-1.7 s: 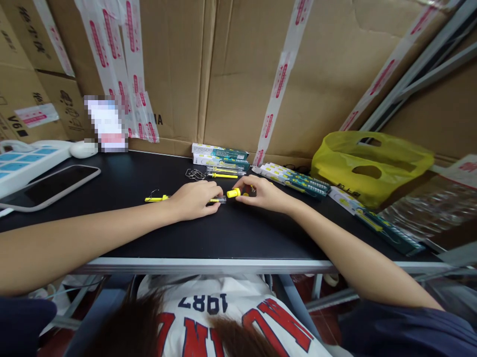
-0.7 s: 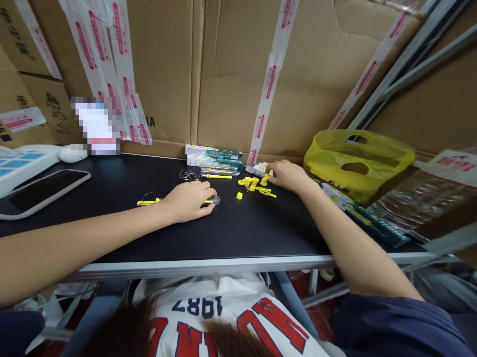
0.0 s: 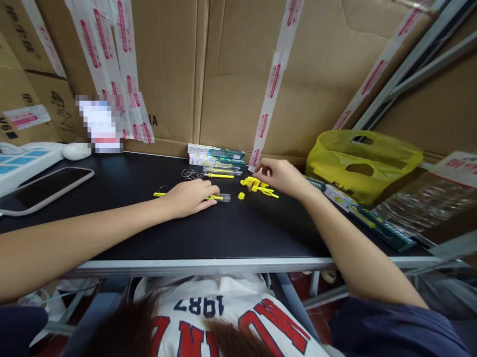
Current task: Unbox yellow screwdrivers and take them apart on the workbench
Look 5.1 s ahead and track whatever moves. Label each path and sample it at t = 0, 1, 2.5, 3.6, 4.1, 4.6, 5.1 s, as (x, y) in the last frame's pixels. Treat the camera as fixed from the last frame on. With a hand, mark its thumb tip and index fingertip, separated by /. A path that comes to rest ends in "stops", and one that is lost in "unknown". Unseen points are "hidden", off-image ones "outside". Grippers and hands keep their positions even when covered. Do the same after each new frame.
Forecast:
clear plastic tube: (221, 198) (227, 185) (243, 171) (252, 160) (225, 146) (219, 148) (213, 150)
yellow screwdriver body with black cord: (162, 194) (206, 188) (201, 188) (163, 196) stops
yellow jointed plastic insert: (215, 197) (224, 187) (225, 181) (215, 194) (217, 190) (215, 194) (216, 188)
left hand: (215, 201)/(214, 197) (215, 188)/(211, 192) (216, 190)/(212, 186) (211, 196)/(205, 198) (212, 192)/(207, 193) (212, 196)/(206, 197) (212, 190)/(209, 191)
right hand: (254, 177)/(255, 176) (241, 191)/(241, 185) (262, 165)/(262, 161) (267, 152)/(266, 145) (229, 149)/(215, 135) unknown

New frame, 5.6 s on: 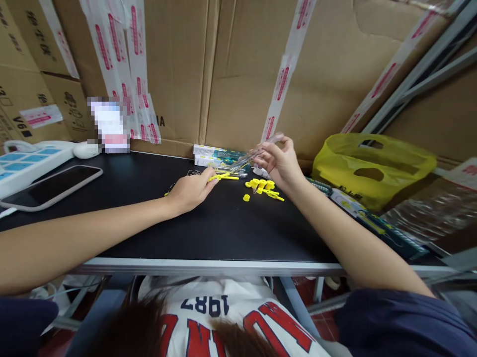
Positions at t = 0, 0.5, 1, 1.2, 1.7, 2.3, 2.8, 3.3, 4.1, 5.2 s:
clear plastic tube: (256, 153) (237, 161) (237, 172) (241, 166) (242, 162) (233, 172) (227, 178) (237, 173) (235, 172) (230, 178)
yellow screwdriver body with black cord: (168, 194) (200, 177) (199, 191) (197, 185) (195, 184) (198, 192) (201, 189) (208, 197) (223, 185) (213, 179)
yellow jointed plastic insert: (218, 177) (213, 168) (223, 182) (222, 177) (223, 171) (225, 178) (229, 178) (244, 168) (248, 159) (236, 176)
left hand: (215, 180)/(211, 181) (218, 182)/(208, 171) (207, 157)/(207, 165) (202, 149)/(203, 161) (204, 149)/(205, 160) (183, 141)/(200, 161) (179, 139)/(198, 159) (198, 146)/(209, 166) (222, 196)/(227, 183) (218, 178)/(207, 190)
right hand: (261, 146)/(275, 141) (247, 156)/(257, 156) (242, 161)/(250, 161) (247, 156)/(255, 154) (251, 151)/(258, 153) (236, 164)/(242, 165) (221, 180)/(221, 179) (214, 186)/(215, 186) (216, 196)/(220, 187) (235, 182)/(239, 173)

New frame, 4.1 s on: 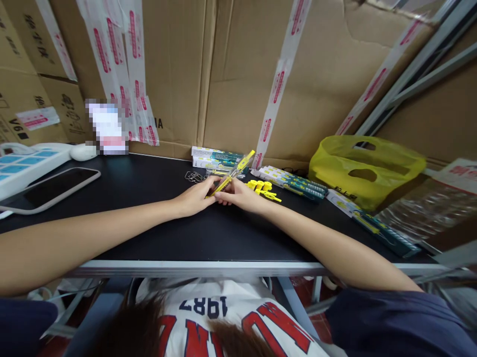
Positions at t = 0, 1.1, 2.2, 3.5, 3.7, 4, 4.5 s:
clear plastic tube: (233, 174) (228, 179) (226, 183) (230, 181) (230, 175) (232, 172) (250, 157)
yellow screwdriver body with black cord: (221, 186) (212, 181) stops
yellow jointed plastic insert: (246, 161) (234, 178) (234, 182) (236, 179) (234, 173) stops
left hand: (220, 197)/(225, 184) (217, 179)/(205, 192) (217, 184)/(205, 194) (218, 183)/(209, 193) (217, 180)/(210, 192) stops
right hand: (214, 197)/(218, 188) (233, 183)/(237, 175) (252, 180)/(254, 178) (230, 188)/(231, 184) (235, 176)/(237, 175) (239, 172)/(239, 169) (261, 145)/(262, 149)

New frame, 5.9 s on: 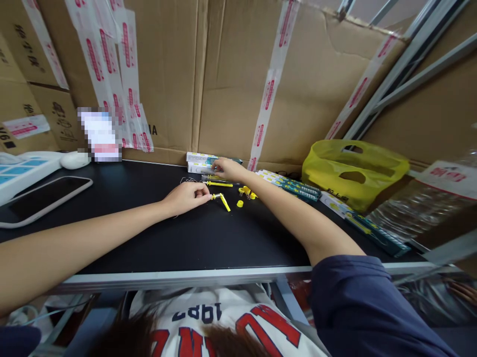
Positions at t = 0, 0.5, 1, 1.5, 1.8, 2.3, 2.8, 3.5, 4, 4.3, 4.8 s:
yellow jointed plastic insert: (223, 199) (222, 198) (223, 187) (220, 192) (221, 192) (218, 189) (218, 189) (219, 196) (219, 196) (228, 205) (246, 163)
left hand: (211, 197)/(207, 200) (212, 195)/(208, 198) (215, 194)/(213, 194) (216, 200)/(213, 194) (214, 196)/(214, 197) (214, 193)/(211, 193) (215, 194)/(213, 196) (214, 199)/(217, 199) (214, 198)/(214, 199) (214, 198)/(214, 199) (216, 205)/(217, 205)
right hand: (216, 174)/(213, 170) (222, 184)/(221, 185) (222, 192)/(222, 190) (221, 193)/(224, 200) (224, 192)/(221, 192) (222, 194)/(222, 196) (220, 193)/(224, 197) (219, 195)/(226, 204) (215, 198)/(226, 204) (216, 195)/(224, 207) (240, 167)/(238, 175)

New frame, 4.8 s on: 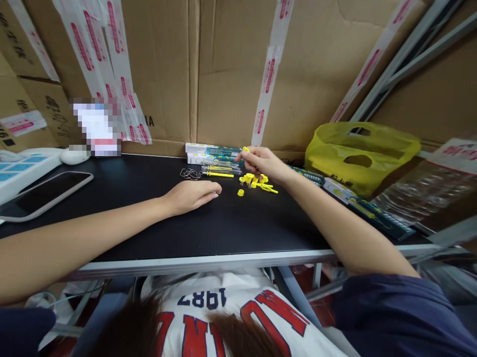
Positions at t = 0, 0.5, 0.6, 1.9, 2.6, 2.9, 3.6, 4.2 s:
yellow screwdriver body with black cord: (207, 191) (209, 196) (210, 196) (219, 185) (212, 187) (214, 197) (213, 196) (210, 182)
yellow jointed plastic insert: (245, 151) (264, 178) (265, 179) hidden hidden hidden hidden hidden
left hand: (215, 195)/(217, 195) (208, 201)/(219, 195) (207, 200)/(219, 196) (212, 192)/(217, 182) (206, 181)/(213, 173) (212, 184)/(218, 178) (220, 197)/(212, 188) (216, 187)/(218, 176)
right hand: (239, 155)/(237, 164) (265, 182)/(268, 181) (268, 183)/(268, 183) (235, 185)/(240, 182) (219, 208)/(226, 201) (227, 175)/(227, 170) (223, 181)/(228, 181) (223, 180)/(227, 181)

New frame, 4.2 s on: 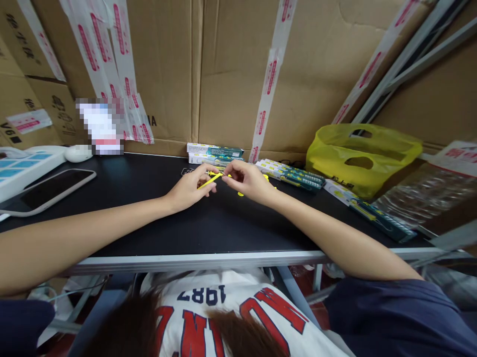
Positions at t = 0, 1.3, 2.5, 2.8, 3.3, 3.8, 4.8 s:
left hand: (216, 186)/(218, 175) (214, 194)/(224, 178) (209, 191)/(219, 176) (210, 190)/(219, 175) (211, 189)/(211, 190) (211, 189)/(216, 173) (213, 190)/(211, 191)
right hand: (223, 179)/(227, 180) (215, 196)/(222, 195) (212, 192)/(216, 205) stops

